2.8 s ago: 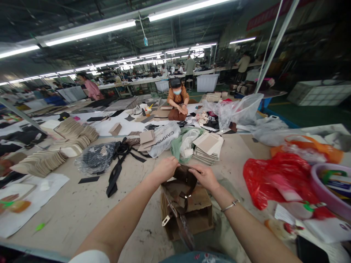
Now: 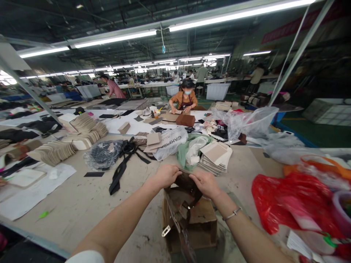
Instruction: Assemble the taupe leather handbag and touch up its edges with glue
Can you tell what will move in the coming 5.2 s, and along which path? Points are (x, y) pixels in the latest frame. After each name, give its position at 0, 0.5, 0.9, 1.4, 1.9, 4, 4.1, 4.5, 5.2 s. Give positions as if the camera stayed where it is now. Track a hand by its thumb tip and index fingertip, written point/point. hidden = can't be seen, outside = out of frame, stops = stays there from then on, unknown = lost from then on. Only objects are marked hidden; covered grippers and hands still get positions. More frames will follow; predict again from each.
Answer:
right hand: (191, 175)/(193, 181) (189, 182)/(189, 169) (186, 178)/(184, 174) (188, 177)/(186, 173) (189, 173)/(192, 174) unknown

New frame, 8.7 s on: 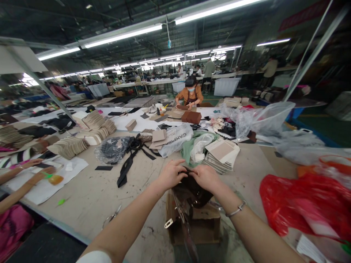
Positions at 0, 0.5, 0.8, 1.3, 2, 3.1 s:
left hand: (186, 176)/(187, 174) (187, 174)/(187, 175) (183, 170)/(183, 172) (185, 171)/(186, 172) (185, 172)/(190, 173) (186, 176)/(191, 173)

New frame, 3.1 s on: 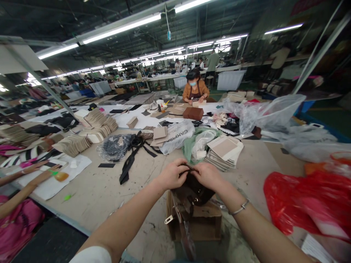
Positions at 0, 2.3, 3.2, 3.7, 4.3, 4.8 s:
taupe leather handbag: (191, 194) (189, 195) (189, 198) (189, 197) (189, 195) (187, 201)
left hand: (187, 174)/(192, 171) (185, 173)/(187, 172) (187, 180)/(186, 176) (185, 169)/(183, 171) (184, 170)/(185, 169) (180, 178)/(183, 165)

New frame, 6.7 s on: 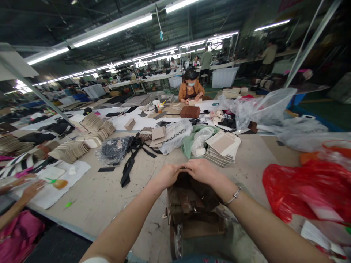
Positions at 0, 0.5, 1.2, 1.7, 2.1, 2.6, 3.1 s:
right hand: (184, 170)/(182, 168) (188, 165)/(189, 167) (186, 169)/(187, 166) (186, 168)/(184, 166) (185, 165)/(185, 167) (191, 155)/(193, 161) (189, 161)/(187, 161)

